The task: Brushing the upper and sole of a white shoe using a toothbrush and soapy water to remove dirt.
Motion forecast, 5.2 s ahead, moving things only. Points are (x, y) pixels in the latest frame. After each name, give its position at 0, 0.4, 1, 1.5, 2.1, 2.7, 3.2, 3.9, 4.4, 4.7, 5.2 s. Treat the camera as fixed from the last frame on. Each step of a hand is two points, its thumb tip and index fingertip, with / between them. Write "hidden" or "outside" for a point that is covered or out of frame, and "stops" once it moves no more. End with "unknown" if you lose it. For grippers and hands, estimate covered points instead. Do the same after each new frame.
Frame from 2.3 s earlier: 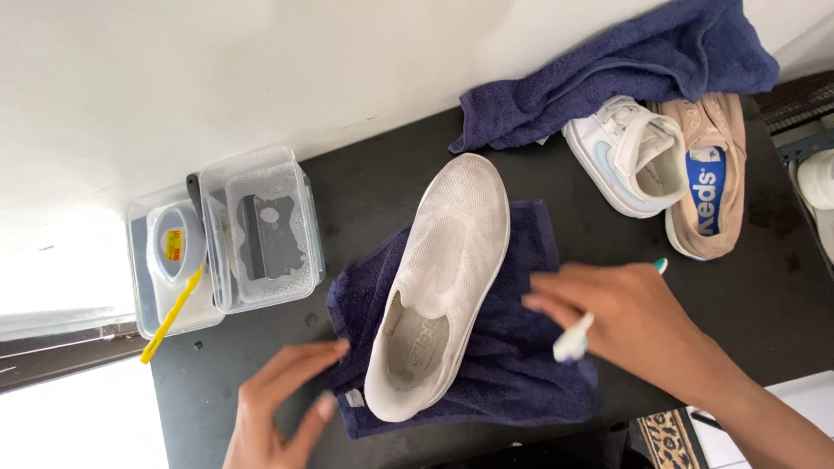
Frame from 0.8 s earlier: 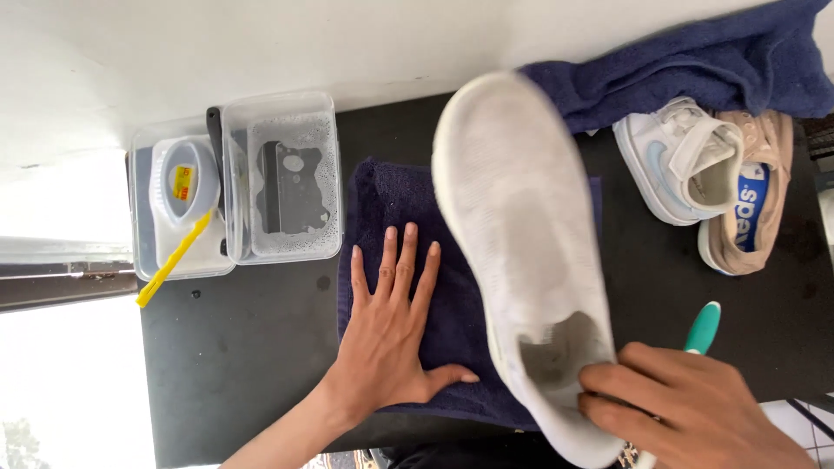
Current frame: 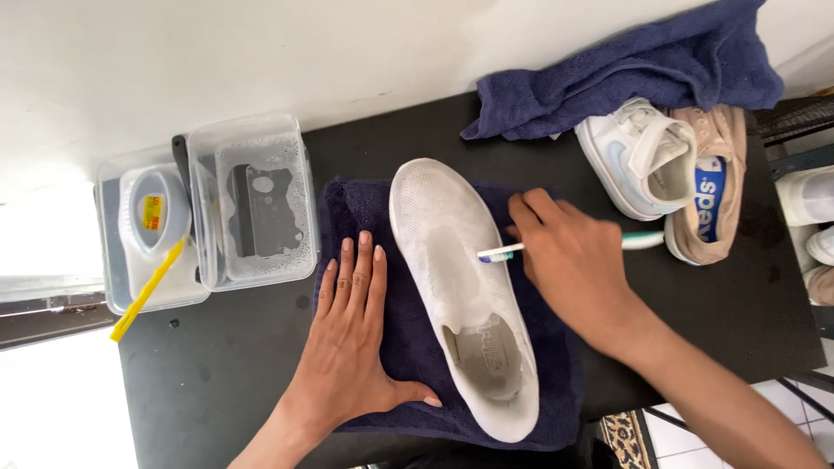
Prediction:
white slip-on shoe: (464, 297) (464, 297) (448, 256) (354, 275) (209, 256) (156, 302) (208, 349) (310, 303) (333, 287) (307, 275) (391, 247)
white and teal toothbrush: (573, 246) (586, 199) (576, 365) (513, 272) (196, 215) (147, 245) (297, 168) (326, 169) (353, 213) (326, 173) (585, 190)
small square navy towel: (407, 319) (435, 301) (427, 297) (480, 279) stops
left hand: (449, 405)/(380, 251) (466, 395)/(383, 253) (445, 386)/(410, 275) (456, 404)/(431, 302) (389, 398)/(397, 311) (364, 432)/(386, 322) (387, 422)/(400, 316) (435, 400)/(428, 306) (430, 422)/(411, 366) (419, 384)/(387, 360) (408, 348)/(381, 306)
right hand: (527, 237)/(526, 215) (525, 170)/(529, 164) (483, 367)/(522, 368) (493, 304)/(422, 257) (201, 236)/(216, 258) (125, 251)/(166, 293) (296, 178)/(296, 209) (352, 171)/(299, 174) (337, 220)/(302, 214) (333, 186)/(305, 157) (586, 202)/(573, 180)

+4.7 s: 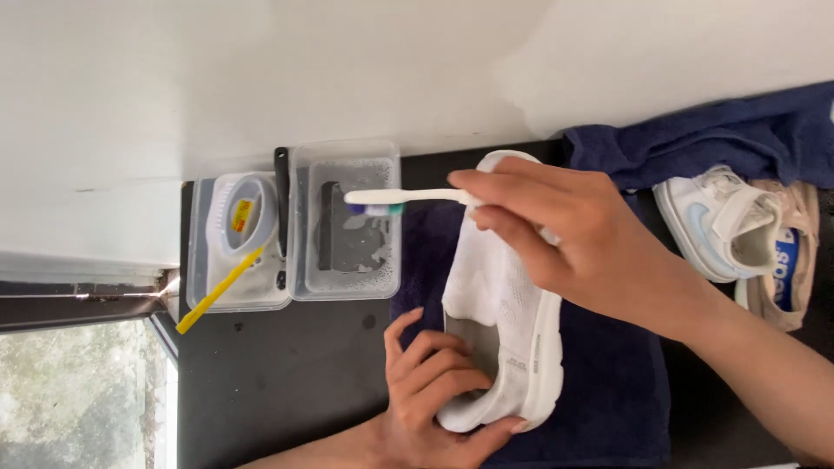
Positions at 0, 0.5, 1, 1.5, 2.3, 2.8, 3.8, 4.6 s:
white slip-on shoe: (502, 297) (502, 281) (526, 272) (536, 277) (545, 265) (516, 269) stops
white and teal toothbrush: (476, 199) (698, 245) (707, 244) (702, 240) (629, 289) (622, 308) (651, 297) (640, 296)
left hand: (525, 418)/(486, 389) (503, 378)/(472, 332) (470, 331)/(469, 305) (490, 343)/(489, 323) (513, 433)/(471, 324) (523, 423)/(516, 373) (523, 415)/(518, 383) (522, 415)/(520, 380)
right hand: (483, 213)/(455, 183) (701, 257)/(684, 233) (708, 252)/(686, 228) (698, 248)/(674, 223) (572, 355)/(574, 327) (548, 372)/(583, 353) (554, 344)/(593, 334) (552, 338)/(594, 341)

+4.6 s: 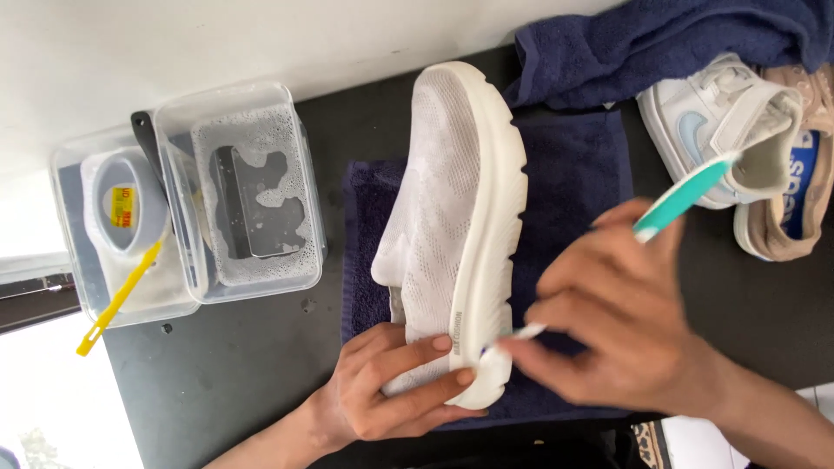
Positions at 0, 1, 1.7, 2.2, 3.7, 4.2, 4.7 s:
white slip-on shoe: (453, 234) (437, 237) (449, 233) (453, 231) (466, 226) stops
white and teal toothbrush: (603, 267) (610, 256) (604, 294) (624, 384) (606, 390) (638, 398) (624, 413)
left hand: (474, 407)/(467, 373) (485, 416)/(442, 362) (452, 407)/(447, 365) (437, 373)/(457, 368) (465, 387)/(477, 382) (469, 386)/(480, 382) (463, 381)/(475, 380)
right hand: (494, 331)/(548, 328) (520, 334)/(551, 299) (504, 386)/(541, 353) (516, 414)/(556, 402) (567, 380)/(532, 394) (521, 407)/(557, 431) (537, 405)/(545, 404)

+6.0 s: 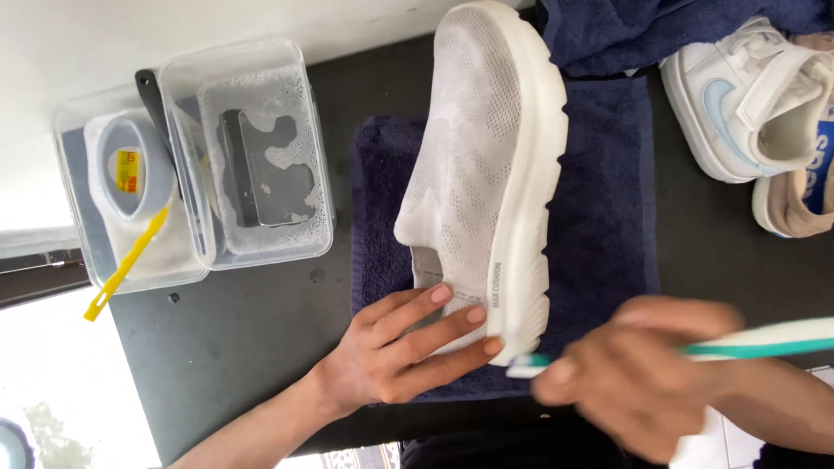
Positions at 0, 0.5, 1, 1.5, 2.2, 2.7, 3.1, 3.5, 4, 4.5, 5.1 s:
white and teal toothbrush: (678, 352) (611, 377) (669, 378) (695, 351) (703, 338) (634, 283) (641, 287) (629, 309) (722, 272) (639, 287) (717, 261)
left hand: (480, 345)/(496, 345) (477, 345)/(490, 346) (457, 336)/(463, 337) (451, 347)/(461, 333) (470, 349)/(473, 339) (479, 352)/(475, 340) (478, 350)/(475, 340) (477, 345)/(476, 339) stops
right hand: (567, 365)/(593, 374) (542, 361)/(558, 364) (575, 355)/(577, 354) (582, 345)/(589, 371) (622, 323)/(651, 337) (562, 339)/(611, 354) (571, 338)/(614, 351) (554, 345)/(596, 359) (596, 324)/(631, 344) (558, 337)/(610, 359) (599, 308)/(631, 328)

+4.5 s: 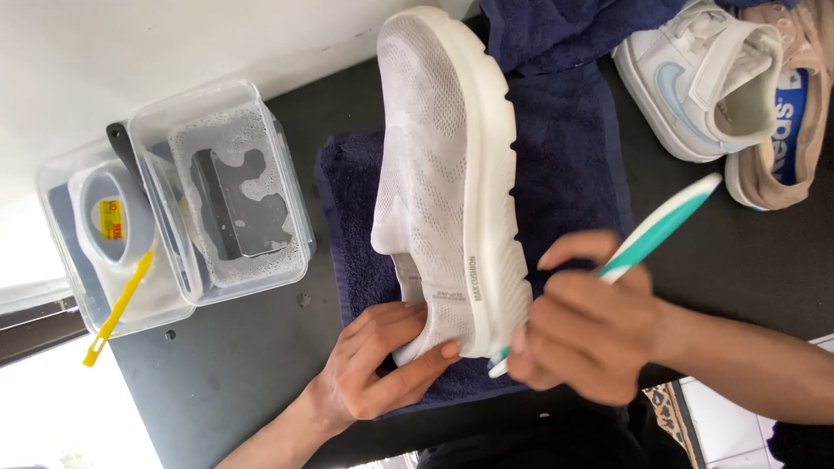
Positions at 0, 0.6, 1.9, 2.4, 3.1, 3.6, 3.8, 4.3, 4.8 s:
white and teal toothbrush: (599, 278) (669, 245) (619, 271) (649, 218) (649, 220) (623, 268) (665, 243) (652, 261) (589, 289)
right hand: (524, 334)/(580, 351) (560, 302)/(599, 318) (539, 318)/(582, 336) (557, 276)/(600, 299) (561, 281)/(609, 302) (539, 326)/(575, 334) (554, 305)/(595, 318) (546, 327)/(576, 326) (520, 349)/(551, 339)

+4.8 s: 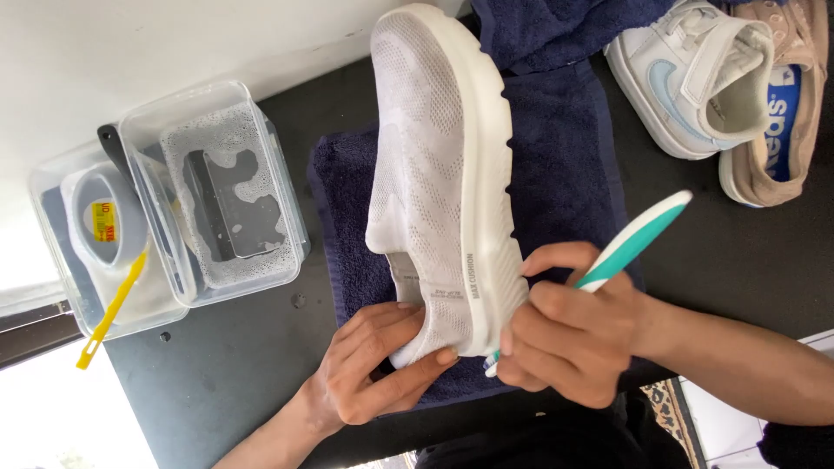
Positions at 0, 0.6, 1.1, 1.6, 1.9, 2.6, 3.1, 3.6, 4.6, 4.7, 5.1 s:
white and teal toothbrush: (582, 287) (652, 244) (589, 275) (622, 266) (606, 318) (571, 315) (605, 279) (658, 228) (595, 290) (603, 286) (609, 286)
right hand: (514, 347)/(545, 337) (547, 305)/(576, 310) (515, 355)/(544, 334) (532, 341)/(560, 331) (510, 363)/(547, 349) (485, 370)/(518, 350) (516, 348)/(547, 339) (554, 292)/(595, 302) (514, 358)/(544, 340) (512, 361)/(542, 338) (521, 341)/(551, 338)

